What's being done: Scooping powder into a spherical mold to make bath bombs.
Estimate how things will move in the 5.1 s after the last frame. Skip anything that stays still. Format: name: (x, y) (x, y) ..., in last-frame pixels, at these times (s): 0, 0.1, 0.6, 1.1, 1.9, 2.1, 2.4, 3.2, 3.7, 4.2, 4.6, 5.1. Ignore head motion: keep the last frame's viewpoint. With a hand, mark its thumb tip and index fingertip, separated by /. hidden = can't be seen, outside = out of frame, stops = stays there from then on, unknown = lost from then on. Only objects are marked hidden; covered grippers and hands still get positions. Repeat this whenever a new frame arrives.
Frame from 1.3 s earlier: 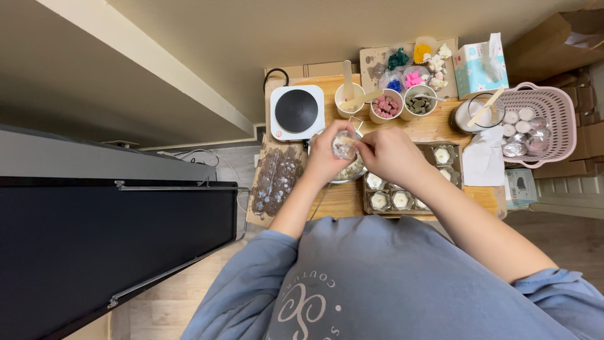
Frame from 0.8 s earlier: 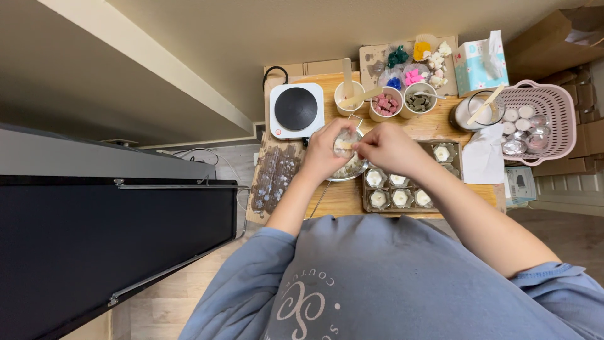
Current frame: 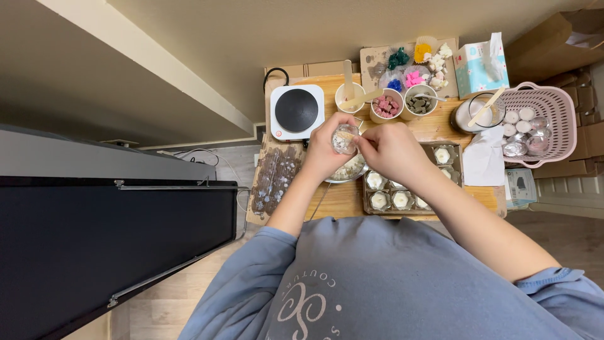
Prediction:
small clear glass cup: (345, 140) (345, 140) (343, 136) (344, 135) (343, 138) (345, 137) (340, 137) (333, 149) (332, 150) (331, 151) (332, 151) (326, 146)
small wooden stick: (348, 136) (352, 140) (350, 128) hidden hidden hidden (343, 146) (339, 156) (339, 156) (341, 150) (346, 148) (355, 150)
left hand: (360, 140)/(352, 123) (362, 147)/(353, 126) (358, 146)/(352, 122) (354, 151)/(355, 124) (351, 149)/(353, 124) (346, 152)/(352, 124) (340, 152)/(344, 125) (329, 165)/(339, 140) (329, 167)/(333, 144) (327, 165)/(330, 141) (330, 167)/(335, 142) (331, 161)/(333, 135)
right hand: (356, 142)/(367, 149) (355, 143)/(365, 149) (364, 137)/(367, 131) (363, 146)/(362, 137) (355, 149)/(354, 137) (360, 144)/(360, 134) (352, 148)/(356, 146) (348, 158)/(348, 155) (347, 160)/(347, 156) (354, 155)/(355, 152) stops

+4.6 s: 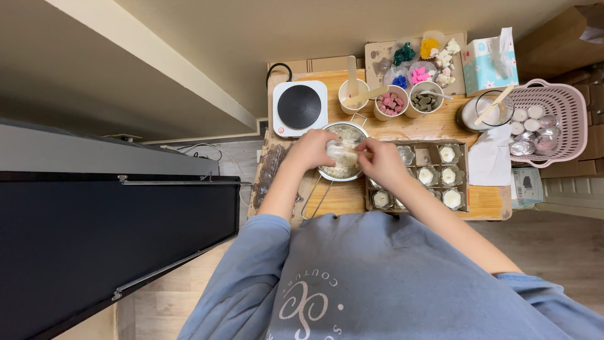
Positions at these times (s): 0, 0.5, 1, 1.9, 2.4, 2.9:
small clear glass cup: (335, 149) (329, 144) (336, 149) (337, 138) (326, 132) (324, 136)
small wooden stick: (349, 146) (358, 149) (342, 149) (341, 143) (367, 159) (373, 159)
left hand: (333, 166)/(338, 140) (333, 160)/(335, 133) (328, 155)/(342, 138) (337, 144)/(341, 123) (328, 143)/(331, 118) (334, 151)/(332, 125)
right hand: (360, 153)/(360, 150) (358, 154)/(361, 147) (353, 161)/(351, 154) (351, 147)/(349, 154) (365, 162)/(367, 158) (368, 162)/(371, 158)

